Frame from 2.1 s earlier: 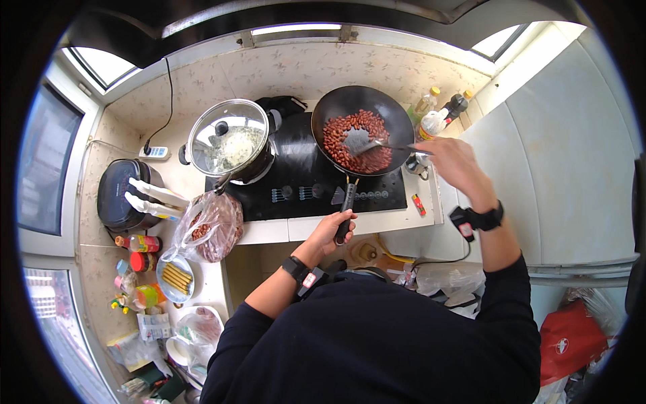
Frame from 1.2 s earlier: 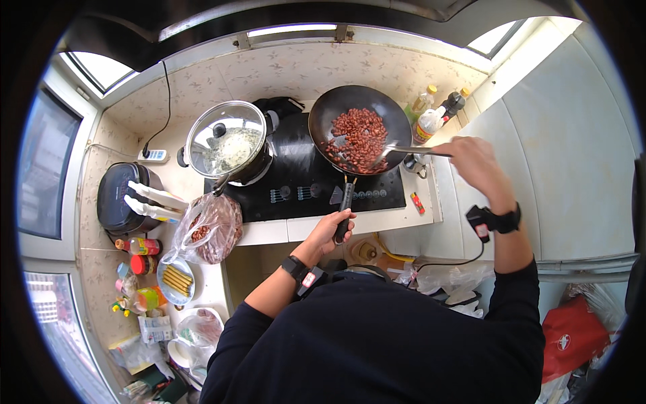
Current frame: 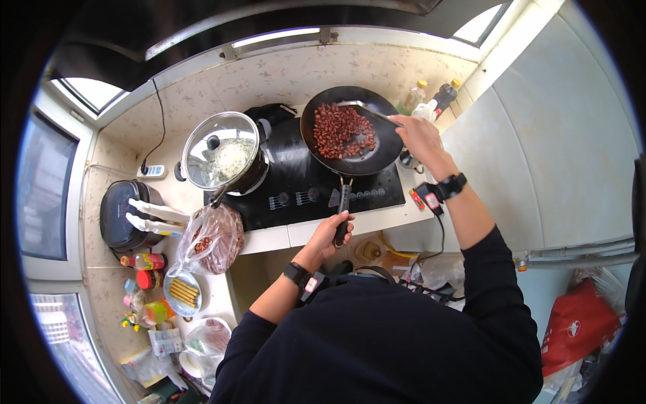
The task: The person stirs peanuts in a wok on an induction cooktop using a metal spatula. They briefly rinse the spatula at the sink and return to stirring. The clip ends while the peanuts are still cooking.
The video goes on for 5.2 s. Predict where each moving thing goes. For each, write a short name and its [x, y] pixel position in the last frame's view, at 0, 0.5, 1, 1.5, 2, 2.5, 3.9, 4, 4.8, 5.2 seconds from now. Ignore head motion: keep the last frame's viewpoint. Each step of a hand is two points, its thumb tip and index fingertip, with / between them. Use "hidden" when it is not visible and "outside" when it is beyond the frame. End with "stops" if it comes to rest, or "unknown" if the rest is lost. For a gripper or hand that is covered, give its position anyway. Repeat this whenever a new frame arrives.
metal spatula: [367, 109] [395, 155] [355, 132] [371, 139] [358, 136] [378, 130] [387, 152] [381, 148] [401, 144] [379, 127]
right hand: [400, 132]/[394, 121] [439, 156]/[430, 149] [399, 144]/[388, 132] [414, 149]/[405, 139] [405, 146]/[394, 136] [415, 142]/[408, 134] [435, 152]/[423, 144] [429, 150]/[418, 141] [433, 134]/[438, 143] [428, 134]/[425, 131]

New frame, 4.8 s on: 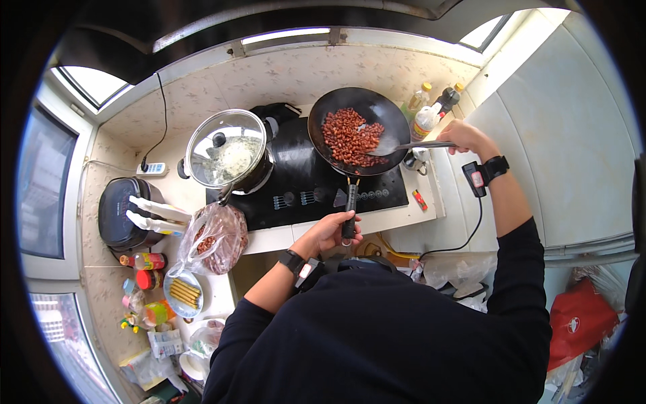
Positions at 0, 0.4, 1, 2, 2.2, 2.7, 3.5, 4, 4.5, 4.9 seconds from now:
metal spatula: [407, 145] [386, 128] [389, 159] [363, 144] [400, 152] [381, 109] [379, 110] [373, 116] [398, 146] [380, 109]
left hand: [351, 212]/[359, 220] [350, 211]/[360, 219] [350, 211]/[359, 220] [347, 212]/[356, 221] [347, 212]/[356, 220] [345, 210]/[356, 219] [320, 194]/[320, 192] [322, 196]/[314, 185] [354, 210]/[357, 215] [356, 214]/[361, 217]
right hand: [439, 136]/[443, 145] [434, 136]/[430, 133] [428, 149]/[424, 154] [404, 168]/[394, 152] [455, 162]/[439, 151] [408, 141]/[404, 126] [407, 139]/[406, 126] [403, 140]/[402, 128] [453, 164]/[441, 152] [408, 137]/[404, 123]

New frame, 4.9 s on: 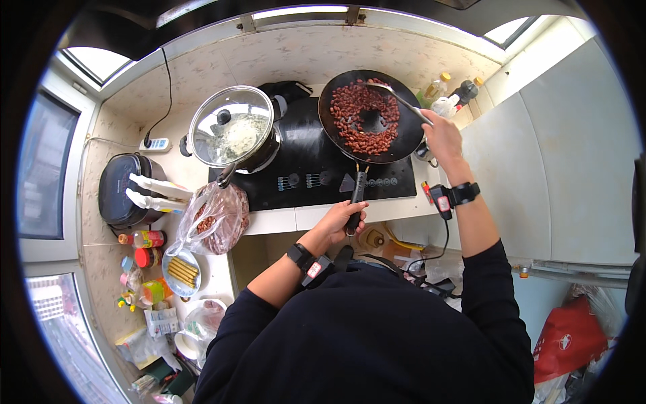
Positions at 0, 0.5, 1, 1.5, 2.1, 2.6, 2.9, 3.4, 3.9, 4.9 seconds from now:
metal spatula: [396, 95] [413, 147] [381, 124] [404, 114] [409, 146] [393, 142] [405, 145] [393, 144] [399, 100] [392, 141]
right hand: [423, 127]/[420, 113] [461, 157]/[452, 143] [429, 144]/[418, 130] [438, 144]/[433, 131] [450, 162]/[442, 150] [450, 160]/[434, 148] [450, 157]/[442, 144] [450, 159]/[436, 148] [429, 136]/[424, 121] [440, 159]/[431, 145]

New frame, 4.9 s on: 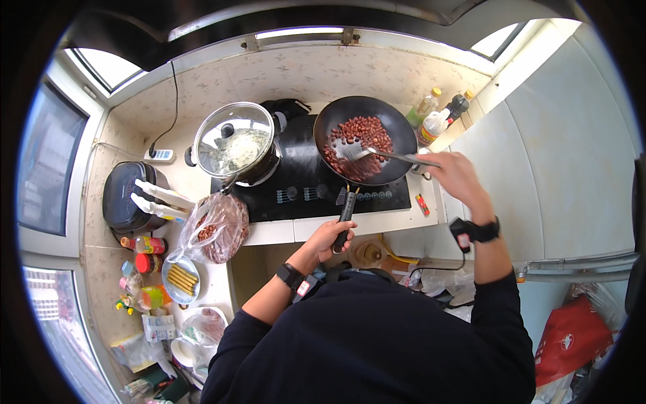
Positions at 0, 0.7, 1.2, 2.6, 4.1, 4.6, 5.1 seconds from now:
metal spatula: [384, 154] [390, 140] [397, 160] [383, 163] [400, 159] [388, 130] [388, 135]
right hand: [429, 168]/[420, 156] [423, 152]/[422, 141] [447, 175]/[438, 163] unknown

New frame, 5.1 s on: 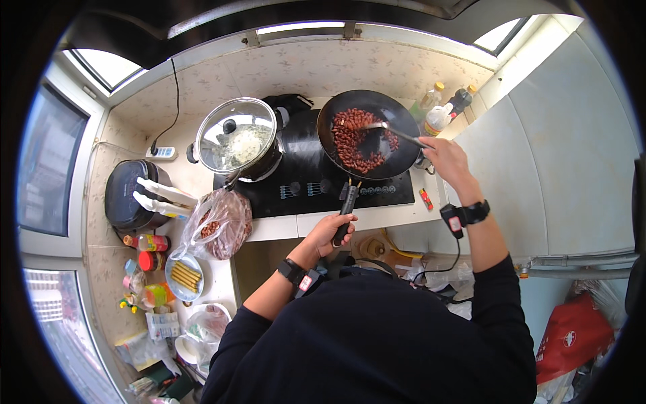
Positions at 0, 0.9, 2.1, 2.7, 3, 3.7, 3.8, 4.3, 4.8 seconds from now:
metal spatula: [392, 129] [392, 127] [418, 136] [431, 137] [383, 146] [395, 144] [382, 138] [385, 112] [418, 164]
right hand: [425, 151]/[422, 140] [418, 154]/[415, 144] [453, 133]/[453, 139] [457, 132]/[458, 134] [420, 150]/[417, 153] [432, 147]/[434, 156] [417, 149]/[415, 149] [418, 129]/[412, 120] [469, 168]/[453, 161]

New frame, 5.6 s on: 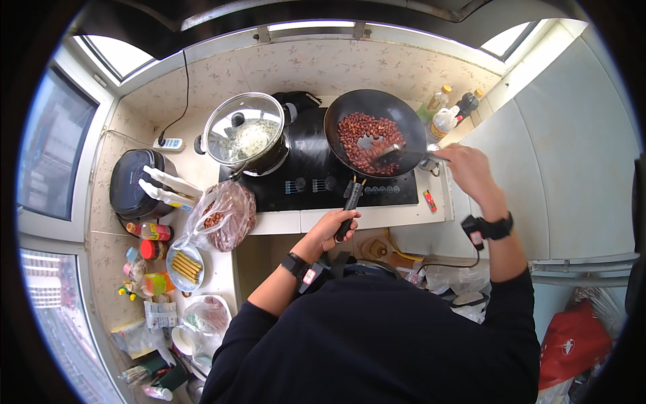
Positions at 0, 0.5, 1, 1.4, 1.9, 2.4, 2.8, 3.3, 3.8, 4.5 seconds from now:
metal spatula: [406, 151] [396, 152] [401, 116] [405, 158] [381, 112] [422, 154] [397, 115] [405, 152] [400, 149] [380, 141]
right hand: [457, 163]/[443, 152] [457, 160]/[439, 153] [435, 147]/[427, 133] [457, 163]/[444, 154] [410, 139]/[412, 124] [479, 166]/[468, 153] [427, 148]/[424, 135] [450, 162]/[442, 151] [447, 164]/[438, 151] [429, 158]/[420, 145]

